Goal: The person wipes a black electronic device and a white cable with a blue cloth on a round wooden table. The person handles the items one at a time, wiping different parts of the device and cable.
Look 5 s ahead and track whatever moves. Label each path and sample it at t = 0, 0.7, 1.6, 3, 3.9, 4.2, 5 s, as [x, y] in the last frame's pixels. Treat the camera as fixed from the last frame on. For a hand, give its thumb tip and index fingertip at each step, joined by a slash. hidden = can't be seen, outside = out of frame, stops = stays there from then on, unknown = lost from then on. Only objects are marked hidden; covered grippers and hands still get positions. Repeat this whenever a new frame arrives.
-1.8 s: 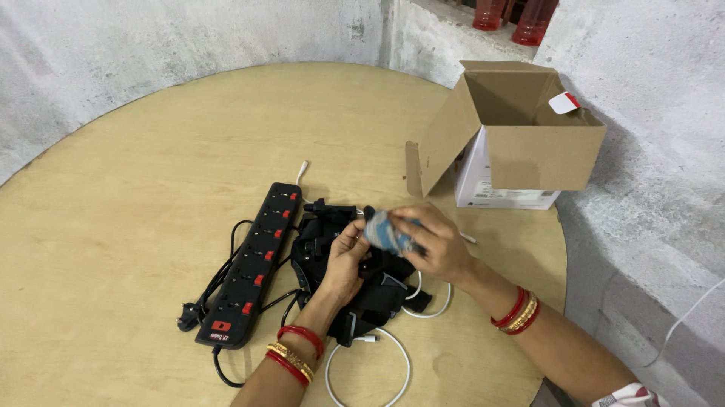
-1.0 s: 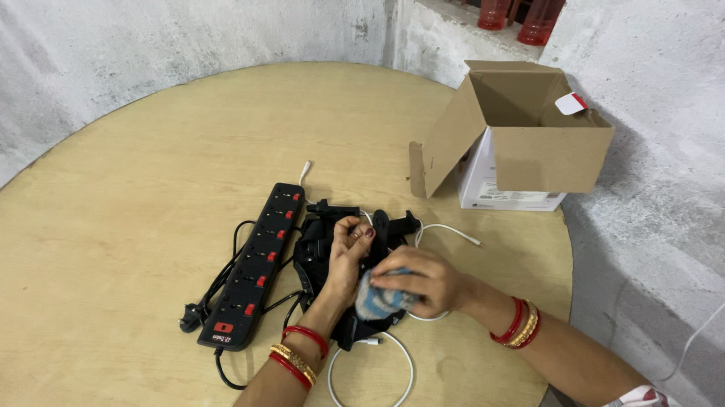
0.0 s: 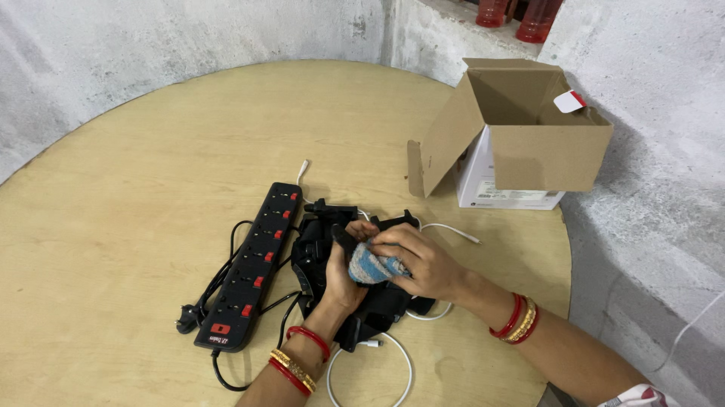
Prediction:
blue and grey striped cloth: [373, 265] [369, 263] [393, 227] [407, 220] [396, 234] [417, 212] [388, 253]
black mount bracket with rounded end: [346, 242] [346, 239] [342, 242] [384, 236] [369, 227] stops
left hand: [337, 226]/[370, 230] [340, 230]/[356, 235] [347, 242]/[356, 232] [377, 240]/[387, 221] [367, 237]/[366, 212] [361, 231]/[376, 216] [357, 230]/[372, 213]
right hand: [380, 277]/[373, 252] [383, 272]/[362, 264] [405, 235]/[390, 219] [421, 226]/[402, 201] [397, 244]/[381, 242] [423, 218]/[421, 191] [406, 255]/[370, 252]

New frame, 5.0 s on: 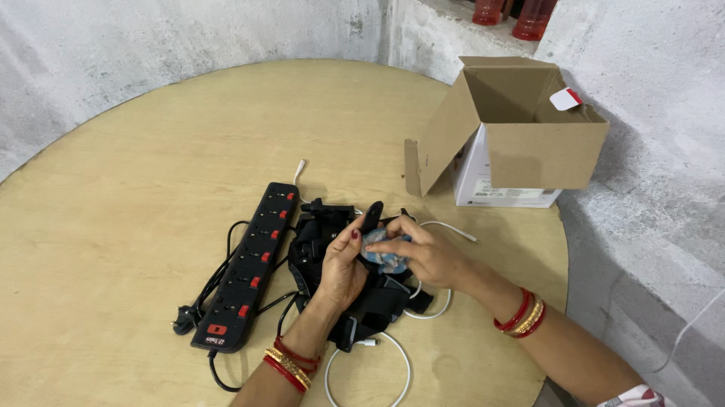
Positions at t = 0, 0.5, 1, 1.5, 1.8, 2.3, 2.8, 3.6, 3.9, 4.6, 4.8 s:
blue and grey striped cloth: [386, 252] [393, 250] [386, 245] [374, 268] [384, 258] [387, 239] [382, 256] [379, 250] [382, 244] [383, 247] [392, 230]
black mount bracket with rounded end: [369, 225] [361, 232] [361, 234] [351, 226] [357, 222] [370, 241] [359, 232] [345, 236] stops
left hand: [356, 228]/[371, 212] [352, 225]/[364, 219] [359, 232]/[367, 224] [346, 227]/[354, 223] [354, 227]/[363, 215] [362, 231]/[376, 220] [354, 228]/[381, 222] [327, 219]/[359, 216] stops
right hand: [405, 253]/[369, 251] [406, 252]/[386, 239] [403, 251]/[379, 234] [399, 277]/[363, 265] [404, 259]/[377, 247] [408, 248]/[384, 230] [406, 266]/[371, 252] [390, 259]/[362, 261] [396, 257]/[367, 256] [388, 275]/[369, 271] [394, 256]/[381, 247]

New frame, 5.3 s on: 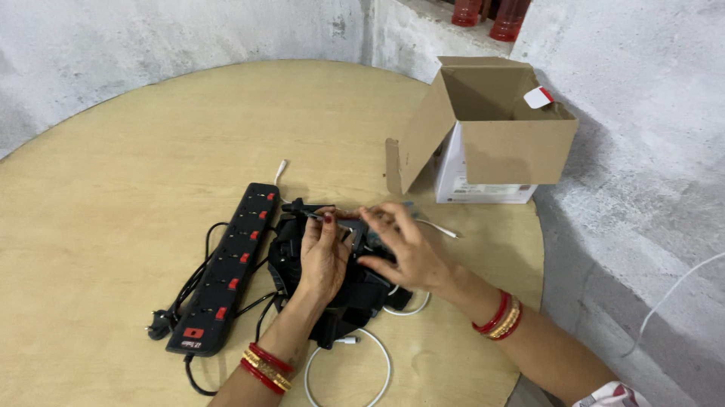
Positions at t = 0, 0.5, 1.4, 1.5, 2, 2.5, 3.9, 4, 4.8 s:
blue and grey striped cloth: [391, 232] [407, 234] [407, 234] [407, 234] [394, 211] [397, 207] [367, 230] [377, 223] [371, 230]
black mount bracket with rounded end: [342, 225] [425, 146] hidden hidden hidden hidden hidden hidden hidden
black phone holder clamp: hidden hidden hidden hidden [370, 226] [358, 214] [338, 235] [341, 236] [343, 245]
left hand: [328, 215]/[333, 208] [416, 172]/[409, 139] [403, 176]/[416, 162] [381, 192]/[394, 179] [355, 238]/[354, 212] [364, 223]/[349, 187] [321, 220]/[335, 206] [321, 220]/[336, 206] [327, 229]/[345, 219]
right hand: [355, 262]/[357, 208] [430, 183]/[453, 147] [420, 181]/[416, 152] [396, 206]/[395, 172] [413, 205]/[398, 180] [435, 198]/[418, 174] [405, 221]/[387, 208] [402, 204]/[395, 198] [383, 231]/[373, 227]

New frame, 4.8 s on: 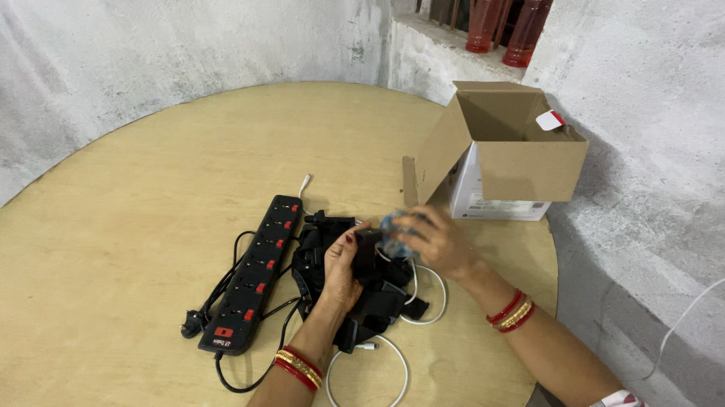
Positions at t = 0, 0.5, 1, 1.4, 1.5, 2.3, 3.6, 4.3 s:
blue and grey striped cloth: [398, 234] [390, 248] [403, 235] [388, 248] [389, 247] [389, 269] [391, 244] [390, 251]
black phone holder clamp: [366, 251] [373, 265] [366, 258] [371, 265] [369, 262] [357, 241] [372, 261] [360, 239]
left hand: [350, 236]/[367, 228] [370, 245]/[375, 247] [353, 230]/[369, 226] [359, 234]/[370, 218] [359, 233]/[369, 216] [340, 230]/[350, 217] [363, 240]/[379, 237] [344, 233]/[357, 214]
right hand: [403, 240]/[394, 235] [393, 255]/[375, 238] [405, 234]/[396, 209] [394, 251]/[371, 230] [404, 251]/[375, 224] [386, 282]/[379, 271] [387, 253]/[371, 232] [394, 260]/[380, 253]

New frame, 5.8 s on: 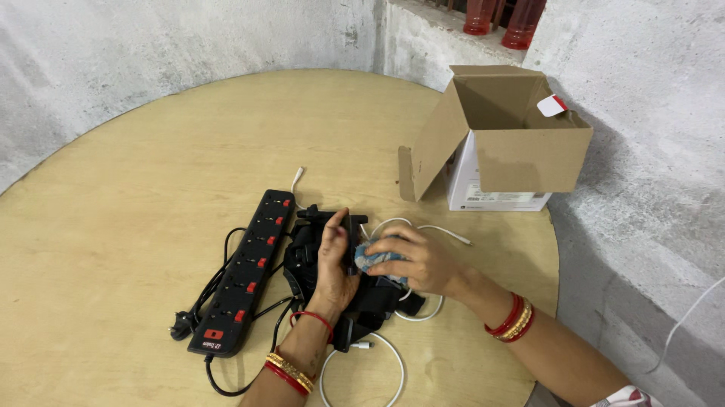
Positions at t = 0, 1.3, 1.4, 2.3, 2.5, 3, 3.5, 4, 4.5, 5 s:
blue and grey striped cloth: [381, 260] [376, 250] [379, 249] [396, 238] [398, 237] [378, 265] [374, 270] [402, 238] [391, 258] [404, 241]
black phone holder clamp: [350, 243] [358, 245] [356, 245] [373, 253] [364, 248] [347, 240] [354, 233] [358, 234] [351, 230] [369, 231]
left hand: [345, 231]/[345, 210] [351, 232]/[365, 212] [345, 230]/[363, 213] [373, 247]/[383, 239] [361, 239]/[372, 228] [344, 233]/[352, 223] [356, 241]/[352, 212] [346, 234]/[349, 214] [356, 237]/[353, 217] [360, 240]/[357, 231]
right hand: [388, 267]/[371, 272] [384, 258]/[360, 241] [382, 252]/[364, 231] [399, 242]/[376, 221] [406, 242]/[384, 212] [393, 276]/[361, 253] [383, 283]/[358, 276] [397, 247]/[391, 237] [386, 275]/[378, 252] [404, 236]/[407, 216]

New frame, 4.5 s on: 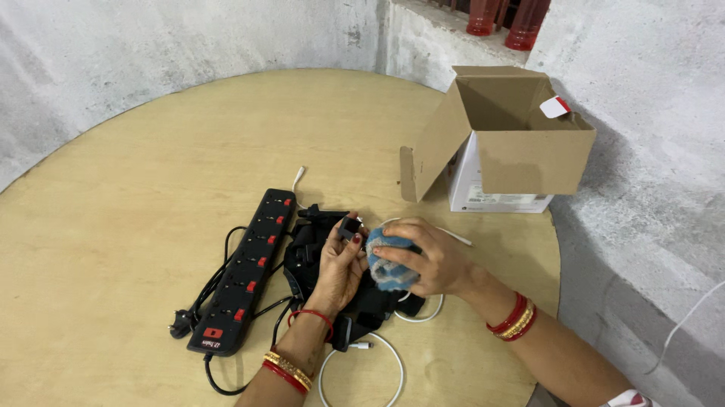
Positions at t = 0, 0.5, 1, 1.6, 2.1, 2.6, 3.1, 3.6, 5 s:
blue and grey striped cloth: [392, 258] [405, 241] [388, 242] [396, 249] [371, 258] [409, 224] [376, 259] [417, 218] [378, 249]
black phone holder clamp: [352, 230] [370, 231] [358, 232] [363, 229] [364, 227] [366, 231] [377, 228] [380, 238] [364, 242]
left hand: [357, 236]/[354, 217] [361, 239]/[358, 231] [356, 241]/[348, 238] [345, 235]/[344, 237] [341, 235]/[346, 233] [355, 246]/[353, 214] [355, 257]/[363, 212] [371, 264]/[367, 217] [359, 238]/[359, 219]
right hand: [388, 275]/[379, 251] [406, 236]/[409, 216] [397, 246]/[371, 231] [398, 250]/[378, 239] [378, 272]/[358, 262] [396, 230]/[393, 208] [383, 268]/[363, 265] [418, 217]/[406, 191] [386, 267]/[366, 230]

